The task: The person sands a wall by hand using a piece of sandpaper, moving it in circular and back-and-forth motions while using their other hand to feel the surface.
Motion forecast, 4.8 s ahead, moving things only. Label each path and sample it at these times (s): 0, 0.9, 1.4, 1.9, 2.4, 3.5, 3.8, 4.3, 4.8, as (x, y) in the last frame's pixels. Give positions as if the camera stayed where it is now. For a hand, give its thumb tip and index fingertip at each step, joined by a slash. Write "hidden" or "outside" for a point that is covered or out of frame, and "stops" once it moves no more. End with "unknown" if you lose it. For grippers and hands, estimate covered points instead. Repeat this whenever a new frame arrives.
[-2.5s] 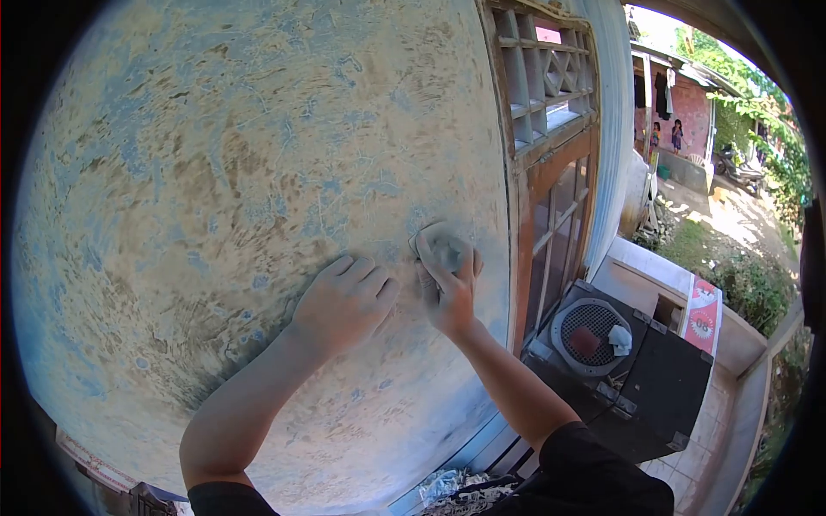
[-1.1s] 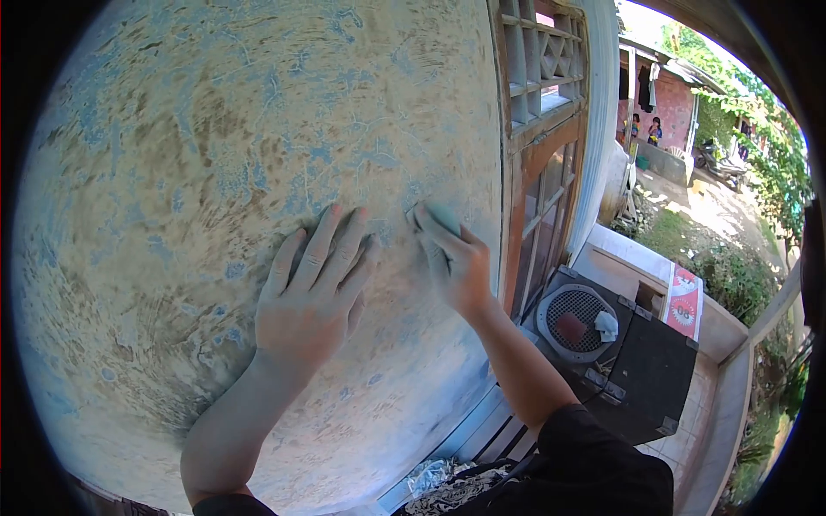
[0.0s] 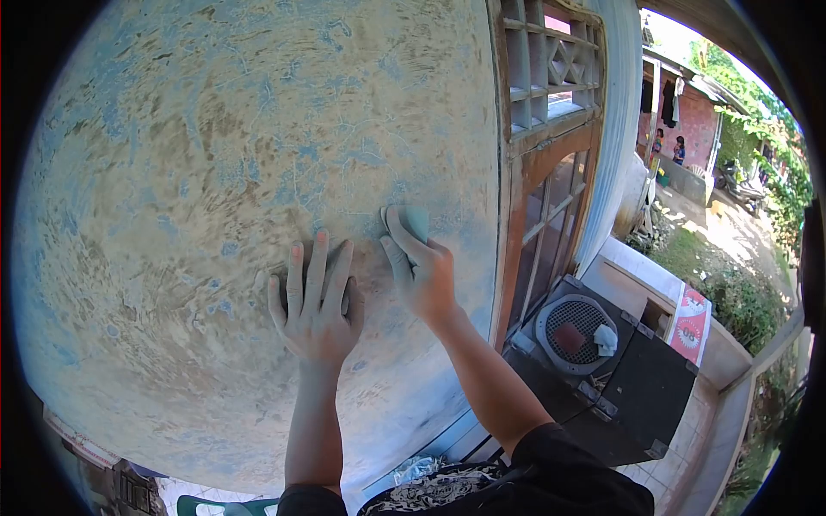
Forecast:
folded piece of sandpaper: (407, 223) (401, 234) (404, 226) (406, 206) (420, 187) (412, 196) (412, 187) (421, 184) (409, 190)
left hand: (349, 281)/(348, 248) (340, 290)/(341, 257) (339, 296)/(343, 268) (337, 280)/(325, 247) (346, 282)/(328, 245) unknown
right hand: (390, 239)/(390, 211) (392, 243)/(397, 215) (391, 239)/(398, 210) (399, 222)/(400, 193) (402, 202)/(403, 175) (399, 213)/(401, 185) (401, 203)/(402, 175) (406, 200)/(410, 172) (395, 199)/(399, 175)

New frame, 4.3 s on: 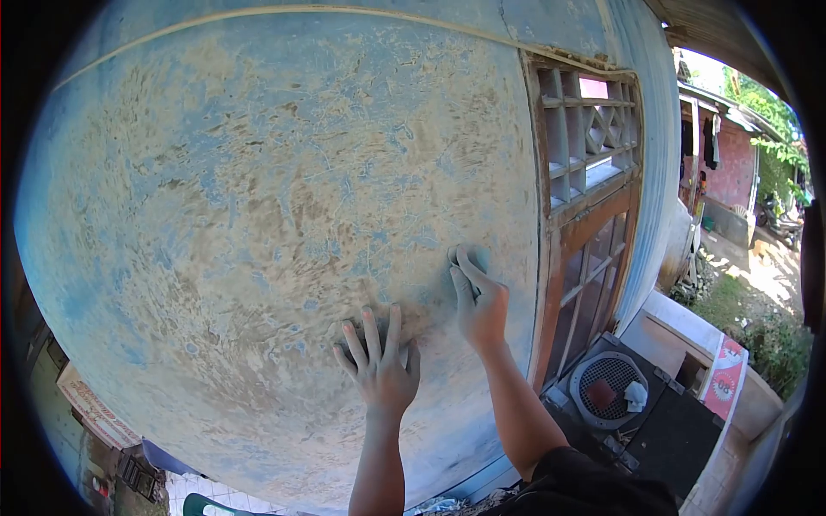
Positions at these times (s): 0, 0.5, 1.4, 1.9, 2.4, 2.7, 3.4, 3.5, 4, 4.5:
folded piece of sandpaper: (469, 261) (458, 266) (468, 270) (473, 270) (436, 304) (466, 273) (419, 310) (458, 285) (421, 302) (464, 291)
right hand: (455, 273)/(460, 250) (447, 273)/(451, 254) (455, 283)/(458, 264) (465, 283)/(468, 265) (446, 309)/(446, 289) (448, 290)/(453, 266) (416, 325)/(411, 303) (448, 296)/(451, 272) (412, 319)/(411, 294) (454, 300)/(462, 277)

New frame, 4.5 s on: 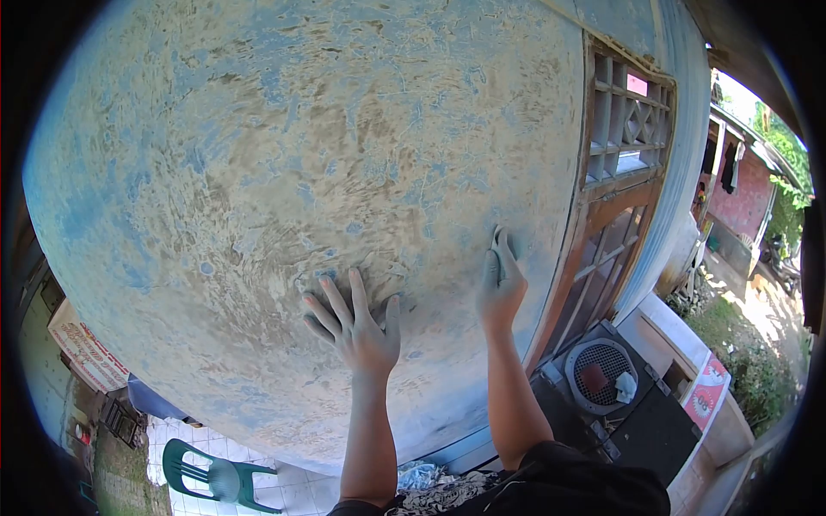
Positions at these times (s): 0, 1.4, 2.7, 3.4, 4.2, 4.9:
folded piece of sandpaper: (503, 241) (521, 263) (544, 255) (544, 257) (538, 227) (552, 227)
left hand: (394, 300)/(348, 272) (437, 250)/(469, 237) (458, 239)/(482, 221) (466, 246)/(488, 222) (469, 244)/(483, 220) (471, 247)/(490, 221)
right hand: (492, 249)/(504, 227) (512, 274)/(518, 254) (535, 265)/(540, 246) (530, 271)/(540, 248) (537, 235)/(535, 215) (545, 236)/(545, 217)

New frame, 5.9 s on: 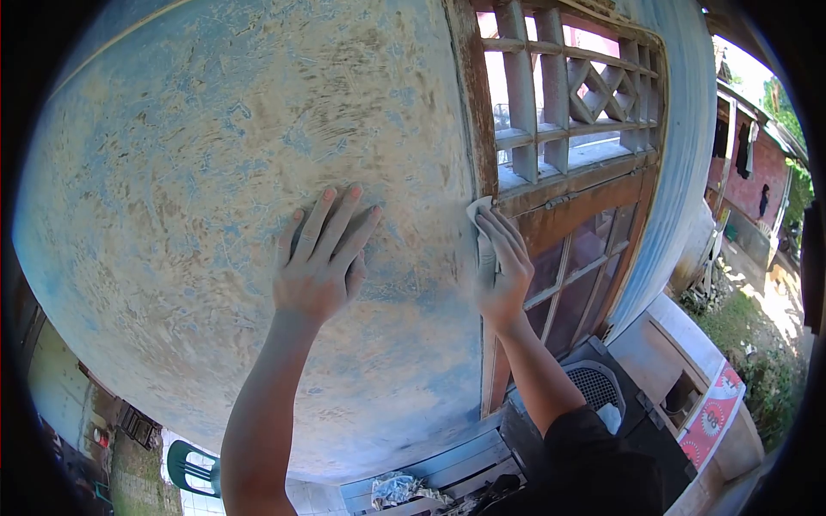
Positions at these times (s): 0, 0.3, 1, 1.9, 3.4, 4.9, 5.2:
folded piece of sandpaper: (481, 215) (495, 235) (465, 226) (452, 252) (458, 238) (465, 226) (467, 241)
right hand: (485, 238)/(486, 212) (507, 235)/(501, 218) (458, 251)/(442, 212) (445, 274)/(426, 234) (447, 261)/(436, 214) (457, 246)/(440, 204) (463, 259)/(444, 222)

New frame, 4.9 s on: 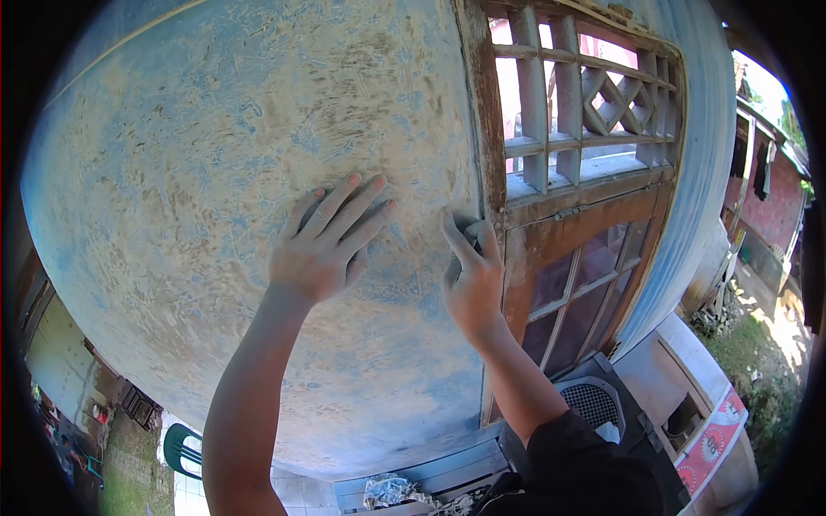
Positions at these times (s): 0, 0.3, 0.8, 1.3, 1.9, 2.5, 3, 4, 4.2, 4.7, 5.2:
folded piece of sandpaper: (469, 232) (470, 247) (462, 240) (465, 260) (461, 239) (462, 236) (472, 248) (467, 229) (479, 261) (472, 251) (469, 232)
left hand: (355, 237)/(390, 206) (359, 239)/(390, 205) (356, 238)/(387, 206) (361, 241)/(385, 208) (352, 239)/(383, 209) (382, 272)/(347, 243) (386, 289)/(354, 263) stops
right hand: (460, 252)/(444, 209) (466, 266)/(448, 227) (456, 256)/(440, 220) (436, 271)/(439, 242) (448, 259)/(438, 228) (442, 256)/(438, 229) (454, 266)/(449, 242) (448, 248)/(441, 223) (463, 276)/(458, 254) (460, 264)/(450, 242) (458, 251)/(446, 227)

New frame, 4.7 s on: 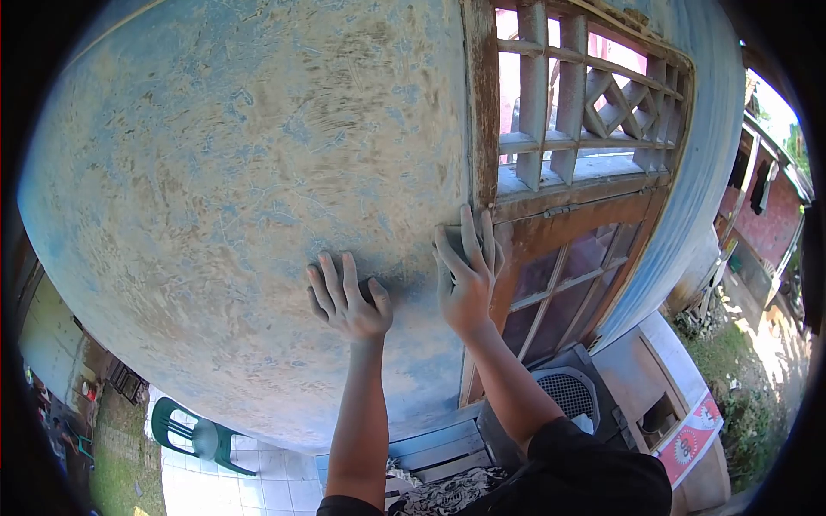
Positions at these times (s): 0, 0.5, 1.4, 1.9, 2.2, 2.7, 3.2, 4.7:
folded piece of sandpaper: (458, 244) (457, 226) (453, 225) (459, 235) (469, 174) (467, 195) (466, 214) (473, 186)
left hand: (368, 278)/(341, 253) (369, 281)/(344, 254) (376, 287)/(356, 258) (371, 203)/(371, 157) (371, 205)/(370, 160) (372, 207)/(372, 163) stops
right hand: (446, 255)/(437, 234) (445, 243)/(434, 219) (435, 245)/(428, 219) (444, 250)/(434, 226) (454, 196)/(447, 167) (453, 220)/(440, 191) (455, 233)/(442, 204) (465, 204)/(452, 178)

